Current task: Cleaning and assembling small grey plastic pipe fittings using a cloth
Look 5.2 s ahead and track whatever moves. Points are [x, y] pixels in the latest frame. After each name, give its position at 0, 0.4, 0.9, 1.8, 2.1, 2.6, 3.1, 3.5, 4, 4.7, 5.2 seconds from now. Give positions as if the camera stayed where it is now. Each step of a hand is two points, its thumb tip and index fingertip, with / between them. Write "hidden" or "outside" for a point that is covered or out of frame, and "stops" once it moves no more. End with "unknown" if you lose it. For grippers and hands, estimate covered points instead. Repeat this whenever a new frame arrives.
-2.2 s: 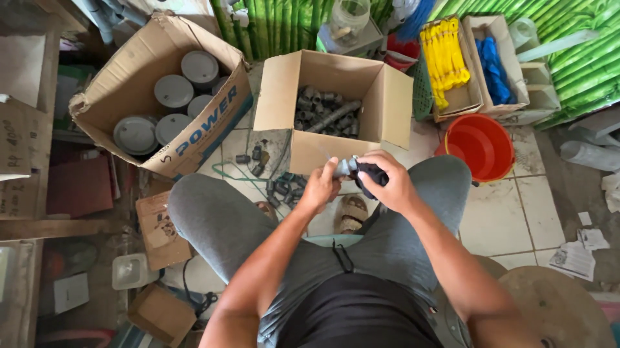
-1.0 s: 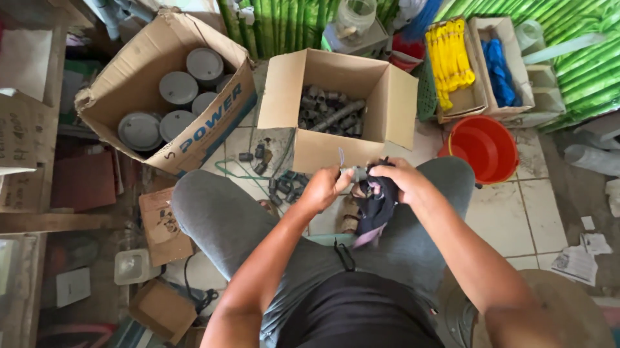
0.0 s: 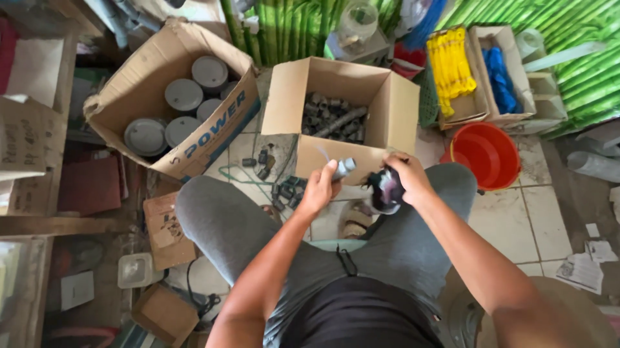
dark multicoloured cloth: [387, 189] [365, 187] [398, 199] [386, 195] [379, 202] [383, 204] [378, 196] [390, 199] [395, 201] [386, 176] [401, 188]
small grey pipe fitting: [343, 168] [346, 174] [402, 153] [385, 157] [374, 161] [369, 171] [370, 173] [364, 177] [354, 175] [347, 197] [338, 222]
string of threaded grey pipe fittings: [289, 193] [290, 192] [290, 190] [292, 190] [291, 190] [291, 190] [293, 191] [295, 196] [297, 199] [292, 205] [321, 243]
left hand: [334, 162]/[339, 185] [333, 163]/[340, 184] [343, 166]/[353, 171] [355, 177]/[354, 193] [355, 179]/[353, 195] [355, 185]/[354, 192] [359, 179]/[361, 170] [352, 176]/[358, 175] [350, 185]/[352, 173] [360, 182]/[362, 173] [372, 173]/[375, 165]
right hand: [382, 158]/[382, 158] [349, 177]/[348, 157] [413, 161]/[395, 128] [372, 165]/[375, 158] [369, 171]/[368, 170] [363, 182]/[363, 176] [363, 186]/[378, 179] [372, 187]/[375, 180] [375, 186]/[379, 184] [370, 166]/[372, 160] [385, 148]/[388, 156]

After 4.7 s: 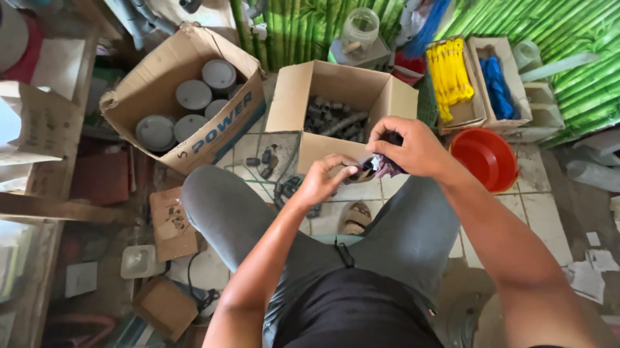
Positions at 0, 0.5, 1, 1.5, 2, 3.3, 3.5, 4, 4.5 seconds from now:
dark multicoloured cloth: [382, 163] [394, 169] [416, 132] [398, 166] [383, 115] [335, 127] [344, 115] [370, 117] [342, 126]
small grey pipe fitting: [346, 187] [337, 205] [341, 183] [354, 146] hidden hidden hidden hidden hidden
small grey pipe fitting: hidden hidden hidden hidden hidden hidden [332, 96] [333, 111] hidden
string of threaded grey pipe fittings: [294, 194] [319, 223] [323, 218] [337, 190] [314, 142] [305, 143] [304, 153] [312, 169] [316, 186]
left hand: [359, 173]/[360, 166] [368, 158]/[371, 152] [375, 102]/[372, 105] [362, 80]/[361, 85] [292, 84]/[292, 92] [293, 110]/[293, 102] [299, 108]/[296, 102] [331, 118]/[323, 112] [324, 127]/[330, 133]
right hand: [367, 154]/[369, 149] [380, 132]/[383, 139] [414, 81]/[431, 75] [387, 124]/[381, 121] [381, 76]/[376, 74] [324, 112]/[323, 104] [340, 98]/[340, 86] [383, 111]/[384, 80] [352, 145]/[336, 114]

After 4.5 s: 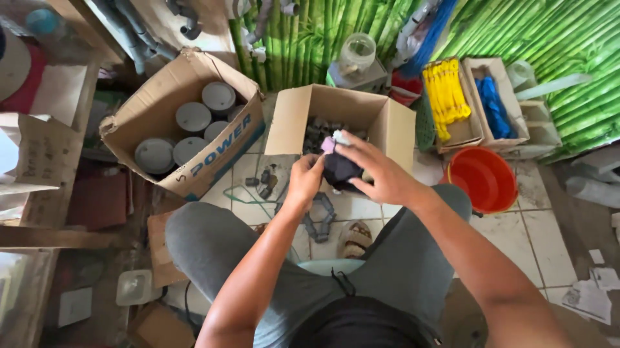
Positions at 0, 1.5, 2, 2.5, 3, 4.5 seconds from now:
dark multicoloured cloth: [341, 162] [346, 164] [339, 195] [362, 203] [346, 194] [355, 158]
small grey pipe fitting: hidden [322, 157] [336, 156] [332, 151] [338, 162] [318, 155]
left hand: [323, 158]/[329, 164] [321, 156]/[321, 155] [324, 157]/[326, 152] [321, 155]/[322, 143] [330, 159]/[332, 158] [306, 155]/[316, 160]
right hand: [352, 180]/[335, 152] [364, 150]/[355, 154] [338, 162]/[344, 141] [356, 170]/[357, 164] [343, 174]/[355, 183] [363, 145]/[365, 144]

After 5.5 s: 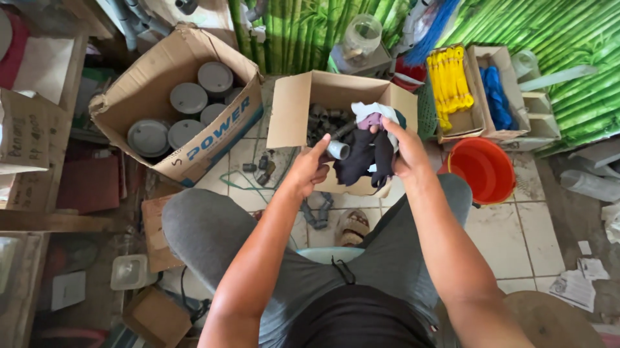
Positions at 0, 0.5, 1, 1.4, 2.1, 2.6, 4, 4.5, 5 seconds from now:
dark multicoloured cloth: [368, 150] [356, 174] [357, 175] [353, 186] [355, 165] [339, 197] [362, 181] [358, 162] [352, 176]
string of threaded grey pipe fittings: [316, 211] [316, 209] [316, 206] [313, 211] [315, 211] [299, 201] [316, 207] stops
left hand: [326, 135]/[331, 152] [327, 138]/[329, 157] [324, 137]/[325, 155] [322, 133]/[326, 151] [331, 145]/[333, 159] [326, 140]/[334, 139] [341, 155]/[340, 147] [340, 156]/[341, 155] [340, 150]/[338, 154]
right hand: [380, 119]/[378, 124] [360, 151]/[351, 144] [347, 173]/[341, 160] [359, 175]/[349, 164] [350, 176]/[351, 176] [337, 171]/[343, 179] [348, 162]/[351, 165] [346, 166]/[352, 170] [350, 160]/[357, 174]

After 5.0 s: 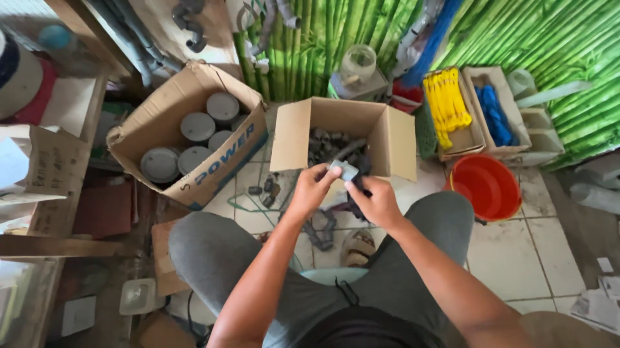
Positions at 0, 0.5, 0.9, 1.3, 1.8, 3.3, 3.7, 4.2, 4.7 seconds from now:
dark multicoloured cloth: [353, 195] [341, 221] [368, 207] [366, 183] [363, 191] [391, 195] [362, 194] [368, 200] [358, 191]
small grey pipe fitting: [344, 170] [345, 170] [326, 155] [344, 179] [347, 178] [346, 174] [337, 173] [340, 169] [328, 159]
string of threaded grey pipe fittings: [319, 228] [291, 207] [315, 235] [316, 230] [319, 233] [320, 227] stops
left hand: [340, 171]/[339, 174] [343, 174]/[342, 168] [328, 162]/[331, 171] [342, 169]/[343, 195] [353, 186]/[343, 176] [335, 170]/[347, 166] [329, 165]/[337, 175] [342, 180]/[342, 159] [315, 156]/[328, 172]
right hand: [350, 180]/[357, 193] [353, 175]/[346, 195] [384, 176]/[371, 181] [370, 174]/[362, 170] [360, 171]/[359, 164] [394, 173]/[395, 166] [354, 185]/[352, 175] [377, 170]/[374, 173] [354, 172]/[356, 153]

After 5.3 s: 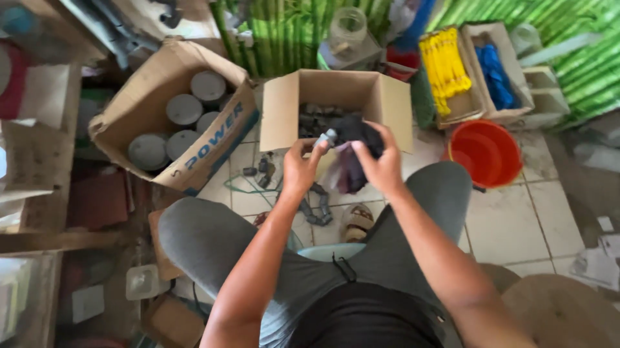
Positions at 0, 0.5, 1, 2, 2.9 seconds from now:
dark multicoloured cloth: [355, 155] [326, 153] [330, 161] [341, 164] [343, 183]
small grey pipe fitting: [326, 139] hidden hidden [323, 137] [338, 150]
left hand: [323, 144]/[317, 141] [304, 151]/[312, 154] [321, 152]/[317, 161] [312, 136]/[311, 134] [324, 144]/[325, 144]
right hand: [356, 141]/[366, 121] [334, 169]/[330, 155] [342, 163]/[339, 142] [350, 162]/[352, 142] [336, 161]/[340, 130]

